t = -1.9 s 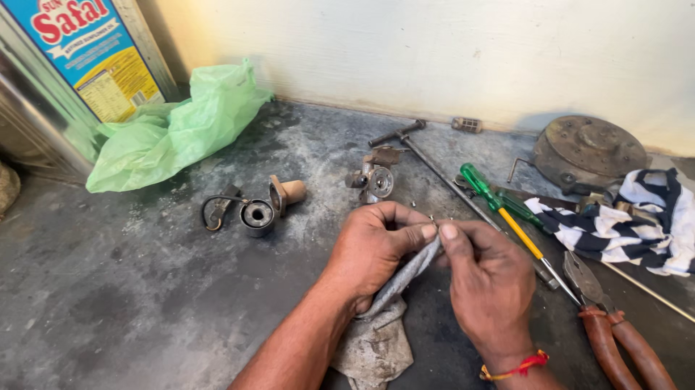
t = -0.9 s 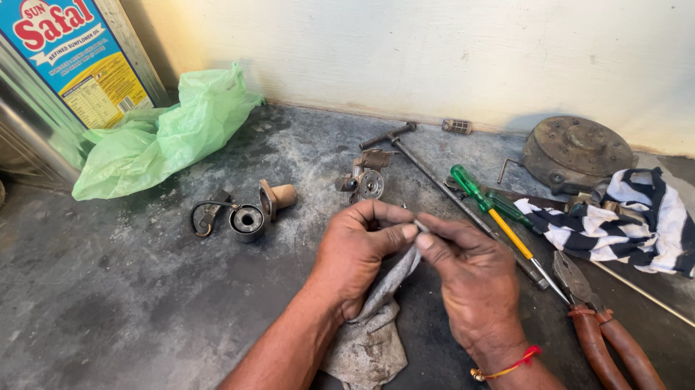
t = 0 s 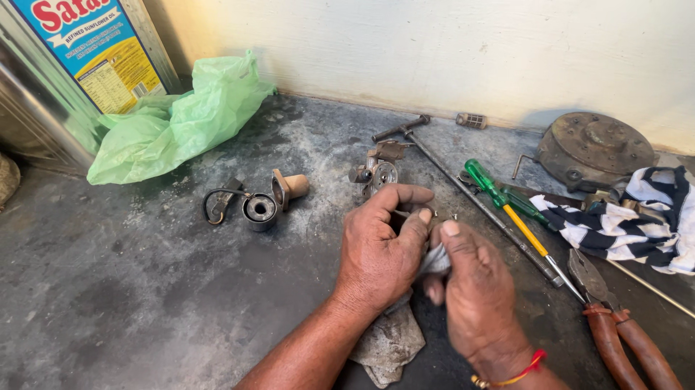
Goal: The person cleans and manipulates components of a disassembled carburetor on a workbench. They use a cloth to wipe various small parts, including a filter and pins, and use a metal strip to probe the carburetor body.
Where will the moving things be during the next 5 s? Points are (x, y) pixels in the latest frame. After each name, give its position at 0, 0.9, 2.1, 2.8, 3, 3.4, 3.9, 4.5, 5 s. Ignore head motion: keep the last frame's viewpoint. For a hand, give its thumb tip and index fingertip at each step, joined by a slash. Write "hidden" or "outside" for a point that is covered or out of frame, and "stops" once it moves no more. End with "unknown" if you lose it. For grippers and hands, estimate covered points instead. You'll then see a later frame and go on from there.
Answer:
dirty grey cloth: (391, 327) (392, 335) (409, 318) (385, 337) (347, 355) (380, 346) stops
small shiny metal cylinder: hidden (450, 232) (440, 224) (408, 186) (412, 181) (434, 216) (441, 218) (443, 223) (449, 230)
flat metal strip (hacksaw blade): hidden hidden hidden (487, 275) (487, 275) (494, 306) (493, 305) (509, 235) (591, 191)
left hand: (425, 210)/(426, 196) (443, 240)/(446, 221) (429, 221)/(448, 209) (400, 189)/(409, 172) (398, 180)/(412, 162) (429, 227)/(443, 200) (436, 230)/(449, 202) (441, 235)/(455, 209) (447, 239)/(460, 216)
right hand: (453, 223)/(429, 245) (462, 246)/(449, 233) (481, 231)/(471, 217) (402, 281)/(406, 272) (363, 313)/(357, 297) (473, 282)/(504, 278) (475, 285)/(498, 276) (513, 220)/(523, 204) (522, 214)/(524, 204)

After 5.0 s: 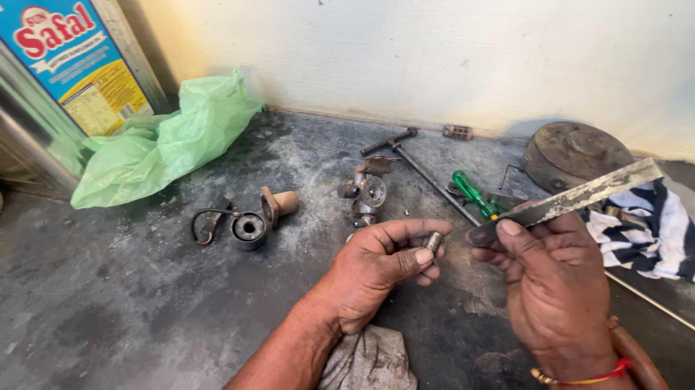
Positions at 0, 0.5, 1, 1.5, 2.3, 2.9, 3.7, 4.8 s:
small shiny metal cylinder: (433, 243) (433, 253) (440, 260) (436, 258) (438, 246) (433, 249) (433, 245) (429, 242)
flat metal strip (hacksaw blade): (567, 202) (525, 209) (520, 207) (519, 208) (529, 213) (528, 212) (523, 210) (521, 210)
left hand: (431, 252)/(444, 228) (436, 263)/(447, 240) (441, 270)/(450, 245) (442, 268)/(450, 245) (436, 257)/(449, 233) (433, 256)/(445, 236) (433, 259)/(445, 235) (429, 255)/(442, 233)
right hand: (504, 225)/(505, 215) (471, 231)/(480, 227) (470, 235)/(474, 227) (469, 241)/(473, 235) (478, 233)/(480, 229) (470, 234)/(475, 225) (462, 238)/(468, 231) (466, 235)/(467, 226)

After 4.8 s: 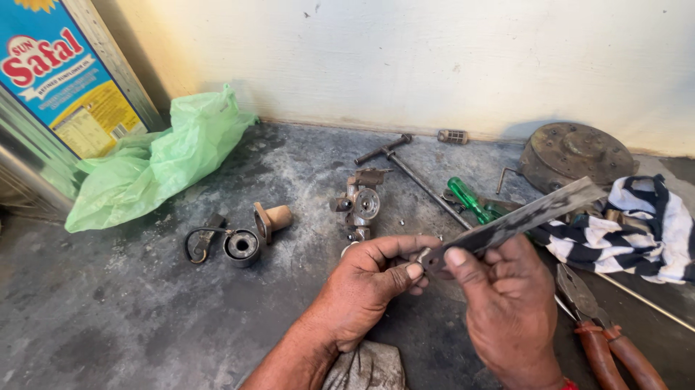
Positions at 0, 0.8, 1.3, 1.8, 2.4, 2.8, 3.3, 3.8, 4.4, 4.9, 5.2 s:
flat metal strip (hacksaw blade): (513, 224) (471, 240) (473, 222) (546, 269) (525, 275) (526, 248) (527, 252) (526, 255) (538, 249) (526, 250) (524, 252)
left hand: (422, 270)/(435, 247) (415, 262)/(429, 239) (413, 257)/(426, 231) (412, 255)/(424, 231) (412, 258)/(423, 235) (419, 262)/(430, 243) (424, 268)/(434, 249) (426, 273)/(435, 252) (429, 278)/(436, 254) stops
right hand: (458, 249)/(460, 240) (455, 274)/(512, 212) (479, 283)/(463, 226) (546, 255)/(526, 264) (446, 280)/(452, 268) (476, 253)/(476, 240) (465, 254)/(461, 247) (459, 259)/(455, 252) (468, 258)/(464, 253) (462, 261)/(458, 254) (463, 262)/(459, 254)

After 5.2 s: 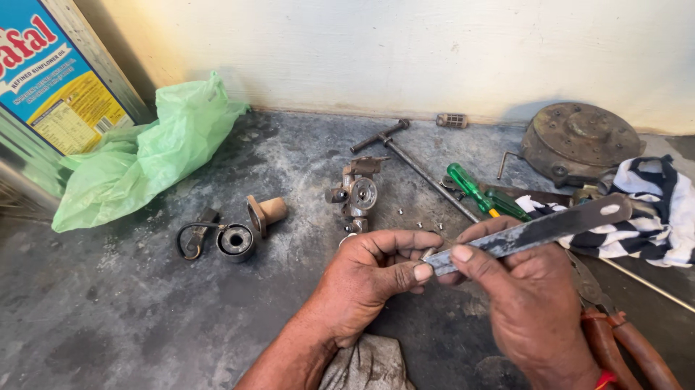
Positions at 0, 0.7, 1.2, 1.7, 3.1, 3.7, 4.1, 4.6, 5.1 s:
flat metal strip (hacksaw blade): (528, 235) (533, 229) (534, 228) (532, 231) (534, 230) (535, 229) (548, 230) (561, 228) (523, 210)
left hand: (428, 268)/(436, 243) (427, 276)/(434, 245) (432, 279)/(438, 245) (430, 282)/(436, 248) (428, 282)/(438, 250) (434, 284)/(441, 250) (429, 276)/(435, 244) stops
right hand: (463, 248)/(459, 240) (467, 245)/(464, 238) (463, 251)/(460, 242) (469, 246)/(465, 239) (467, 249)/(463, 244) (467, 253)/(461, 251) (479, 242)/(477, 232) (486, 238)/(489, 219) (464, 246)/(463, 239)

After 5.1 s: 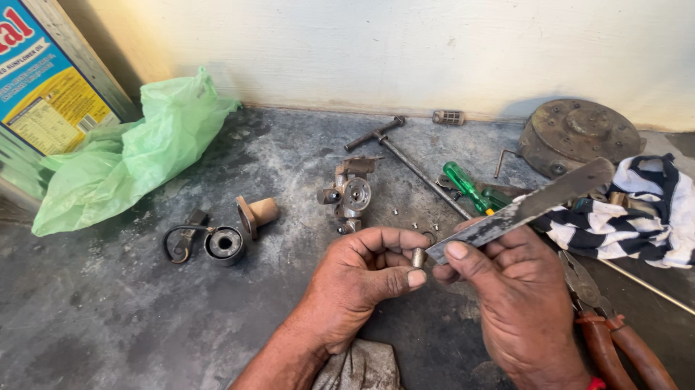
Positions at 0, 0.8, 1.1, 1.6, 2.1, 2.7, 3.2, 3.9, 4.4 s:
small shiny metal cylinder: (418, 258) (415, 262) (419, 268) (409, 269) (409, 260) (414, 259) (415, 266) stops
flat metal strip (hacksaw blade): (521, 211) (516, 223) (535, 250) (503, 233) (498, 221) (506, 221) (504, 219) (491, 219) (494, 218)
right hand: (460, 249)/(459, 241) (445, 259)/(451, 245) (452, 274)/(466, 269) (434, 271)/(442, 254) (433, 249)/(438, 242) (440, 255)/(446, 246) (442, 257)/(449, 244) (438, 261)/(439, 253) (437, 260)/(442, 249)

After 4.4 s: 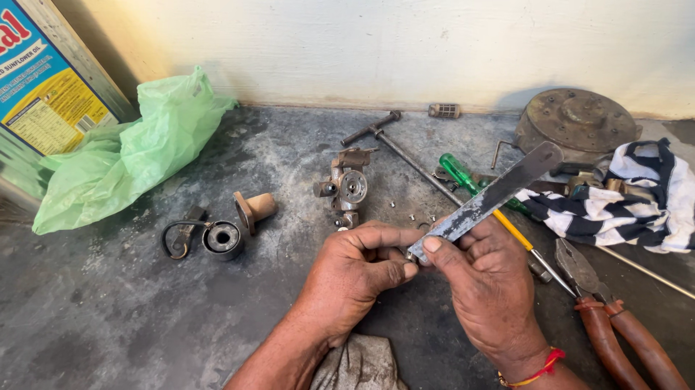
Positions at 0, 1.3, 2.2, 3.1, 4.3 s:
flat metal strip (hacksaw blade): (485, 204) (483, 207) (499, 206) (495, 206) (512, 218)
left hand: (416, 275)/(425, 243) (412, 272)/(418, 239) (412, 271)/(414, 238) (414, 267)/(413, 235) (410, 263)/(412, 233)

